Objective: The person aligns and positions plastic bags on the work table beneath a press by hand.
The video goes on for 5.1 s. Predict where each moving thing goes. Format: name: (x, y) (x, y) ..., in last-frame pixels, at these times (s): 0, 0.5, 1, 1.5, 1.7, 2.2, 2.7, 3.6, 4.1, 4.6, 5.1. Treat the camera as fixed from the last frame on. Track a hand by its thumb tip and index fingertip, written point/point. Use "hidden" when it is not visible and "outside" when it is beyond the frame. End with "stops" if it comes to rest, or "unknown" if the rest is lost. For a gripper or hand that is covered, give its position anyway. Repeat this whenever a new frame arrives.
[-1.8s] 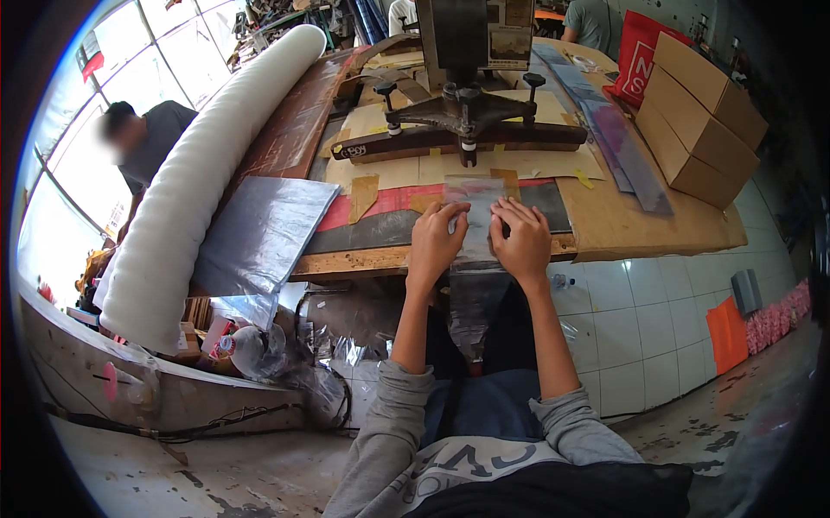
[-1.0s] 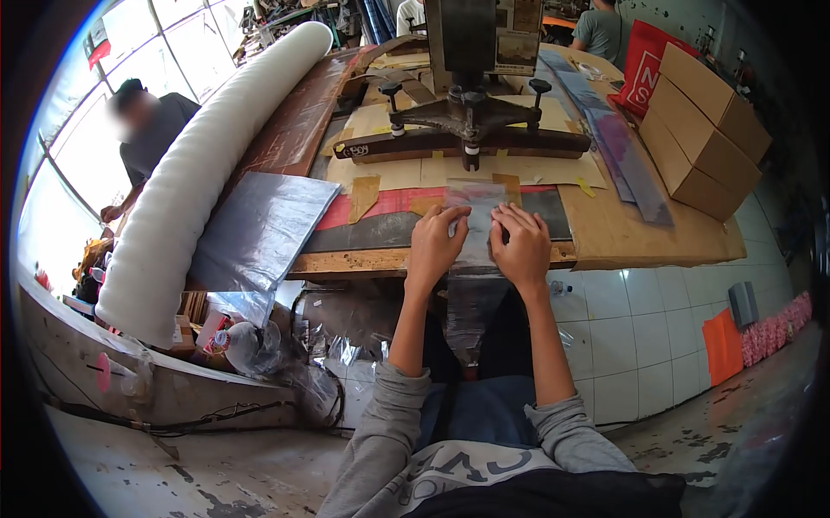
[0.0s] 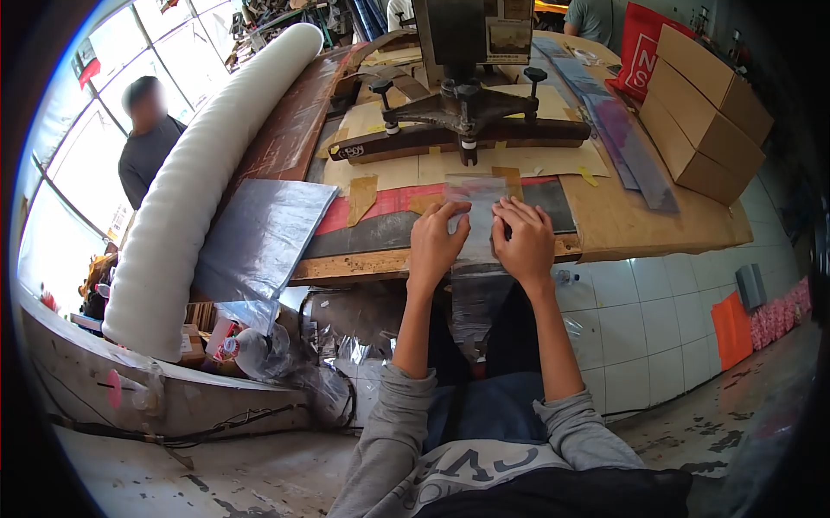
bunch of clear plastic bags: (479, 247) (480, 245) (484, 246) (483, 243) (483, 237) (465, 238) (487, 287) (503, 330) (504, 307) stops
left hand: (466, 217)/(465, 204) (471, 213)/(465, 201) (469, 212)/(463, 202) (465, 202)/(463, 195) (461, 193)/(461, 185) (435, 193)/(441, 183) (471, 289)/(472, 276) (479, 339)/(453, 310) (489, 344)/(467, 276) (497, 322)/(455, 256) (501, 341)/(466, 277)
right hand: (499, 219)/(497, 209) (500, 219)/(499, 209) (528, 188)/(523, 171) (529, 191)/(522, 174) (529, 191)/(522, 175) (527, 189)/(523, 172) (527, 191)/(522, 174) (543, 324)/(527, 272) (532, 298)/(526, 283) (529, 324)/(523, 289) (541, 207)/(542, 213)

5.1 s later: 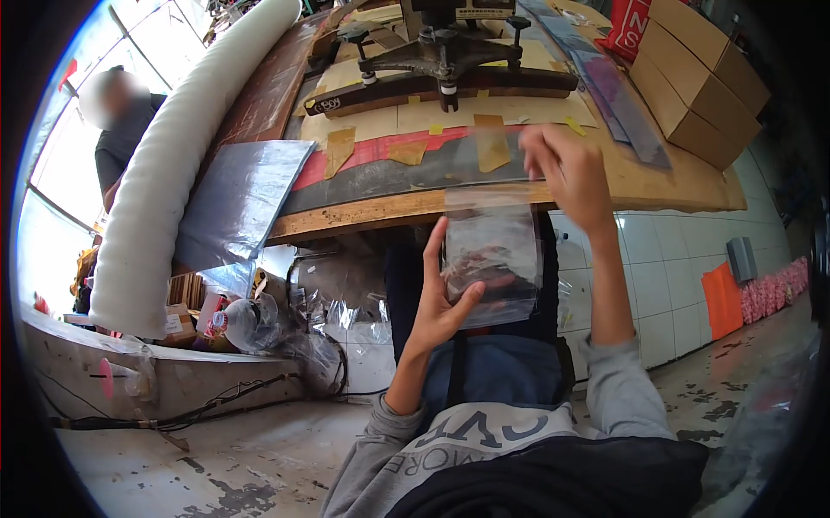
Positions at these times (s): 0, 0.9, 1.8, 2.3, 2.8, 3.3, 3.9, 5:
bunch of clear plastic bags: (492, 249) (481, 236) (479, 219) (480, 219) (478, 219) (471, 216) stops
left hand: (488, 289)/(447, 221) (477, 245)/(476, 209) (471, 213)/(469, 179) (471, 204)/(468, 171) (467, 198)/(464, 167) (462, 191)/(461, 158) stops
right hand: (525, 143)/(527, 150) (502, 169)/(505, 153) (482, 133)/(483, 122) (462, 140)/(471, 143) (462, 138)/(467, 138) (459, 134)/(464, 128) stops

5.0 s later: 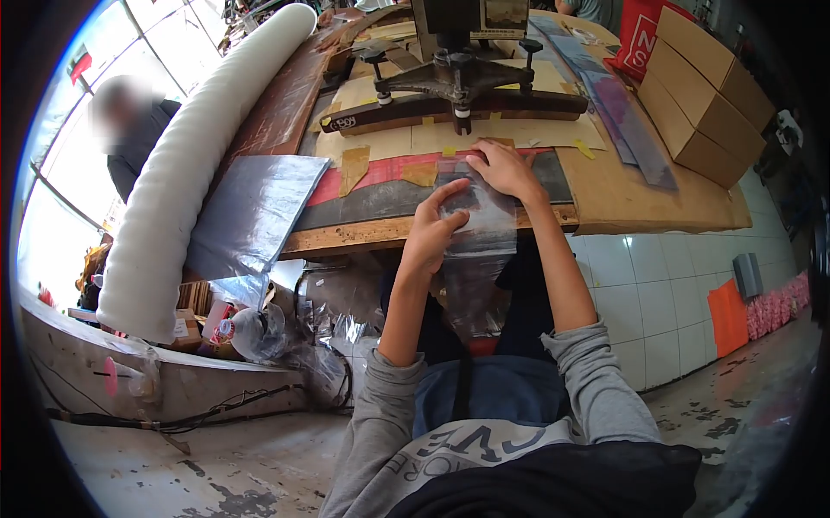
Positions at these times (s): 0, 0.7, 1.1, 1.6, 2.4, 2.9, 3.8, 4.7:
right hand: (468, 156)/(472, 150) (499, 174)/(503, 163) (501, 194)/(506, 185) (501, 194)/(504, 185) (494, 201)/(505, 191) stops

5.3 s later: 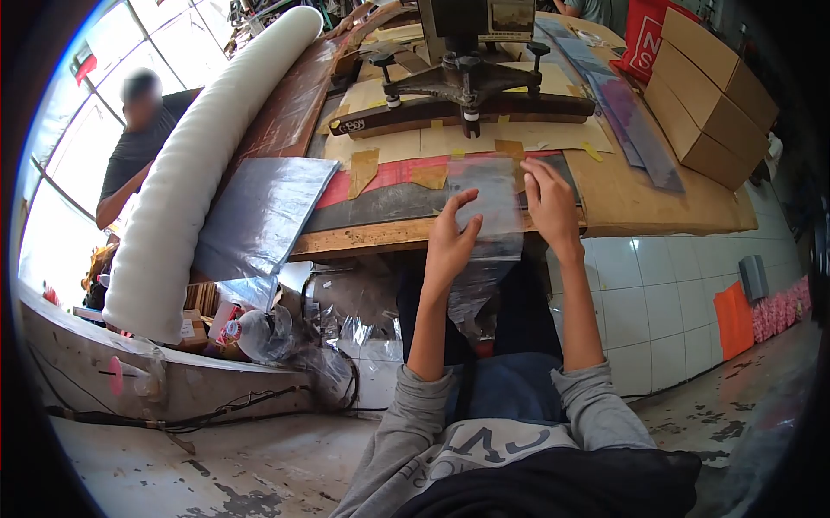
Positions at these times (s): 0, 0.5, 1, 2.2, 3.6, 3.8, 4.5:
bunch of clear plastic bags: (486, 229) (487, 228) (483, 219) (494, 246) (483, 221) stops
left hand: (478, 216)/(473, 194) (480, 214)/(476, 189) (472, 214)/(464, 185) (486, 256)/(484, 226) (471, 192)/(466, 171) stops
right hand: (528, 177)/(525, 165) (527, 179)/(525, 164) (528, 180)/(524, 165) (520, 171)/(509, 163) (499, 180)/(503, 166) stops

